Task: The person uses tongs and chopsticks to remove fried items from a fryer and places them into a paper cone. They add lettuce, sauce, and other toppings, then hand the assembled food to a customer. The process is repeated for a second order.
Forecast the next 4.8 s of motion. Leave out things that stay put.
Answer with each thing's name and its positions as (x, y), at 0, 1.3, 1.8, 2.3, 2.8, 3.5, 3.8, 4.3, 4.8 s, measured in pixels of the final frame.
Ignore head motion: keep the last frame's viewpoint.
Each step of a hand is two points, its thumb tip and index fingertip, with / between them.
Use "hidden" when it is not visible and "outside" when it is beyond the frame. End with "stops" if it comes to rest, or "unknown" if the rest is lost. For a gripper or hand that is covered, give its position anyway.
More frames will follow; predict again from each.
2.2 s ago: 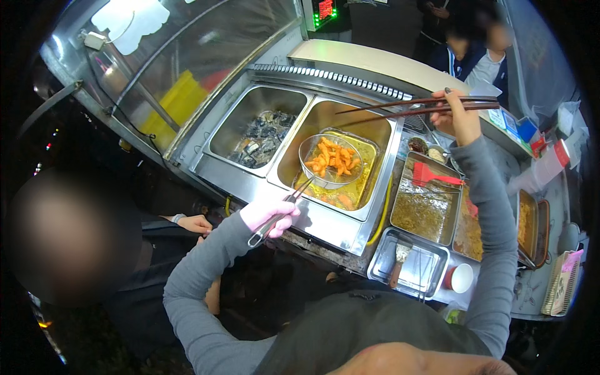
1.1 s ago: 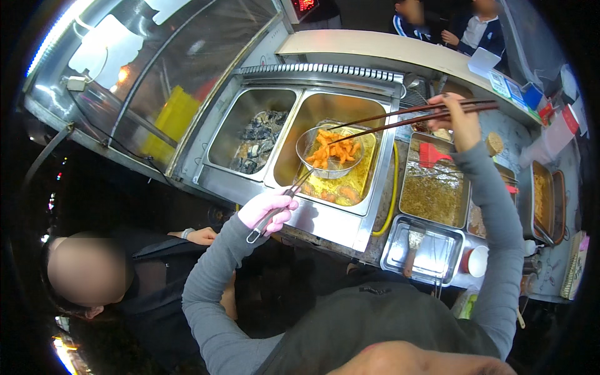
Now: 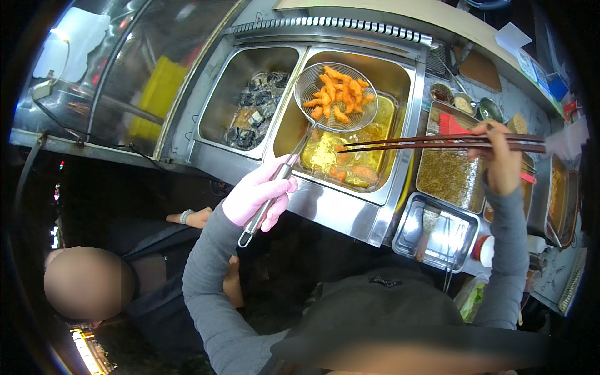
pair of long brown chopsticks: (441, 143) (450, 168) (444, 169) (446, 172) (453, 139) (456, 143) (437, 139) (462, 118) (426, 154)
batch of fried orange strips: (338, 95) (343, 100) (345, 107) stops
right hand: (493, 131)/(478, 132) (513, 166)/(494, 172) (476, 156)/(459, 164) (513, 164)/(492, 173) (465, 118)/(453, 124) (470, 124)/(455, 127) (454, 121)/(441, 129) (531, 110)/(507, 110) (449, 140)/(435, 147)

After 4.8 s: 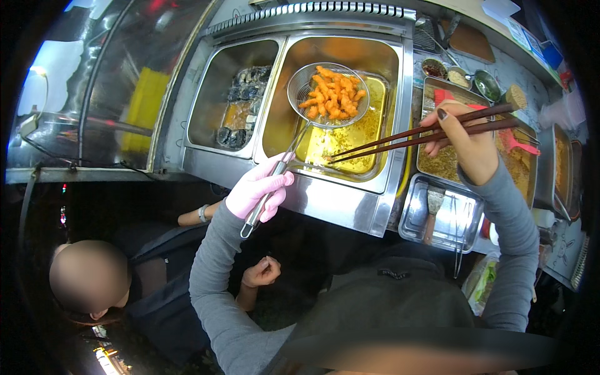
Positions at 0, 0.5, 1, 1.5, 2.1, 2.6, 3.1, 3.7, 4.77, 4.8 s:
wire mesh strainer: (315, 112) (317, 131) (320, 145) (318, 146) (311, 145) (322, 129) (332, 132) (308, 86) (351, 117) (349, 119)
pair of long brown chopsticks: (422, 135) (472, 86) (431, 68) (437, 67) (432, 58) (507, 83) (513, 99) (343, 181) (182, 160) (182, 160)
batch of fried orange strips: (333, 95) (336, 113) (339, 125) (337, 125) (328, 123) (325, 104) (321, 105) hidden (331, 108) (327, 111)
left hand: (284, 179)/(293, 156) (281, 207)/(291, 183) (282, 227)/(290, 200) (285, 226)/(295, 199) (286, 224)/(296, 197) (330, 211)/(335, 184) (375, 229)/(380, 240) (381, 189)/(385, 177) (354, 251)/(353, 217) (352, 260)/(351, 226)
right hand: (445, 117)/(432, 127) (524, 75)/(498, 73) (443, 54)/(433, 59) (452, 51)/(441, 57) (442, 40)/(434, 48) unknown

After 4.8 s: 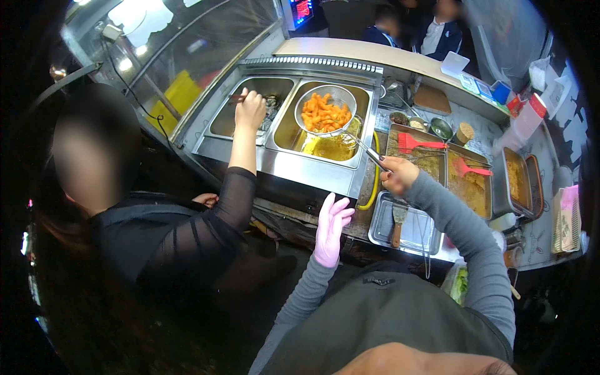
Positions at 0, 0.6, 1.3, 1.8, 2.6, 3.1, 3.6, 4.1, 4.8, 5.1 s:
wire mesh strainer: (337, 120) (351, 102) (336, 96) (335, 107) (355, 100) (518, 255) (489, 343) (484, 332) (504, 316) (447, 174)
batch of fried orange strips: (324, 113) (331, 89) (317, 87) (315, 90) (328, 85) (511, 238) (491, 335) (483, 321) stops
left hand: (336, 214)/(333, 195) (335, 247)/(329, 230) (340, 253)/(336, 236) unknown
right hand: (379, 159)/(381, 163) (391, 147)/(383, 148) (379, 145)/(375, 146) (376, 148)/(372, 151) (407, 156)/(392, 151) (488, 331)/(489, 318) outside outside (460, 372)/(464, 364) (460, 262)/(451, 252)

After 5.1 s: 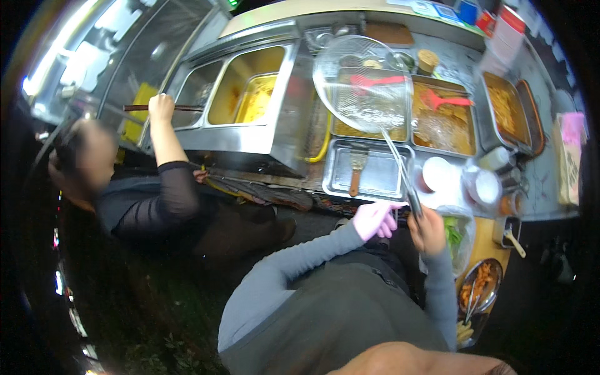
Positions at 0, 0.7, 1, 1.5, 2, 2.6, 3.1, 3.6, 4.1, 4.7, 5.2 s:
wire mesh strainer: (375, 109) (241, 94) (243, 96) (250, 96) stops
steel seasoning shaker: (512, 176) (512, 176) (512, 176) (512, 176) (512, 176) (512, 176) (512, 176) (512, 176) (512, 176) (495, 290) (489, 294)
steel serving tongs: (475, 300) (475, 300) (475, 300) (475, 300) (475, 300) (475, 300) (475, 300) (478, 299) (496, 302) stops
left hand: (387, 202)/(398, 207) (291, 206)/(309, 202) (299, 198)/(317, 196) (224, 181)/(231, 178) (247, 187)/(255, 194) (410, 229)/(405, 221) (459, 258)/(458, 255) (495, 190)/(501, 179) (506, 180)/(520, 168) (484, 283)/(509, 251) (463, 277)/(482, 250)
right hand: (417, 214)/(408, 202) (263, 113)/(260, 115) (259, 121)/(258, 123) (348, 164)/(348, 148) (463, 257)/(469, 247) (478, 346)/(468, 342) (460, 308)/(475, 307) (461, 317)/(473, 311) (476, 312)/(490, 311) (496, 291)/(501, 295) (491, 294)/(501, 297)

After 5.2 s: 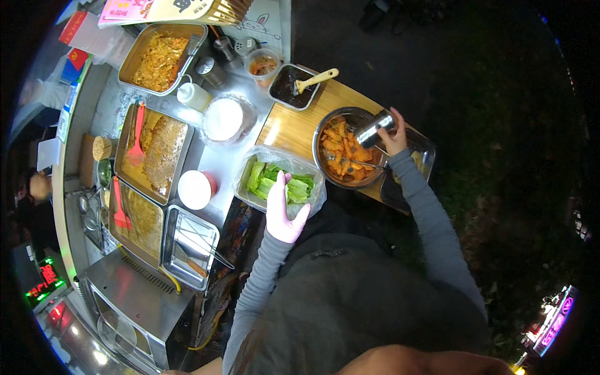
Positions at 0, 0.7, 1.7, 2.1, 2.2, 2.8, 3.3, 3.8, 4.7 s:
steel seasoning shaker: (375, 129) (361, 131) (350, 130) (361, 146) (373, 137) (305, 132) (233, 61) (228, 54) (229, 63)
left hand: (308, 206)/(281, 174) (317, 205)/(296, 176) (307, 207)/(291, 185) (309, 209)/(294, 189) (313, 209)/(297, 188) (311, 144)/(287, 94) (238, 69)/(230, 54) (246, 61)/(230, 44) (198, 174)/(187, 156)
right hand: (377, 128)/(389, 109) (363, 133)/(377, 108) (347, 135)/(358, 106) (366, 145)/(374, 116) (372, 142)/(382, 116) (332, 121)/(309, 128) (407, 139)/(391, 135) (408, 143)/(395, 139) (391, 125)/(374, 118)

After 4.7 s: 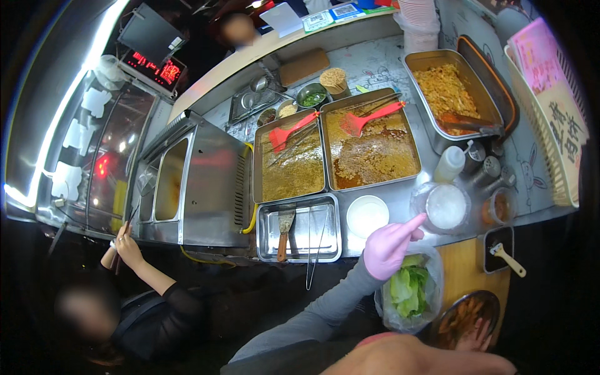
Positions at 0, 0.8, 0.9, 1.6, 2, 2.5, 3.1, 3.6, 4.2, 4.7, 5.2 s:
printed brown paper bag: (565, 129) (565, 129) (565, 129) (565, 129) (565, 129) hidden (498, 333) (472, 338) (443, 331) (455, 337) (456, 344)
steel serving tongs: (473, 352) (473, 352) (473, 352) (473, 352) (473, 352) (473, 352) hidden hidden (465, 341) outside outside
left hand: (408, 232)/(422, 213) (425, 50)/(424, 47) (430, 58)/(429, 51) (562, 123)/(550, 75) (546, 79)/(542, 63) unknown
right hand: (495, 337)/(495, 320) (503, 354)/(504, 336) (500, 361)/(503, 343) (487, 373)/(493, 355) outside/(499, 359) outside/(514, 367) (494, 353)/(500, 348) (475, 362)/(478, 353) (452, 346)/(465, 343) outside outside

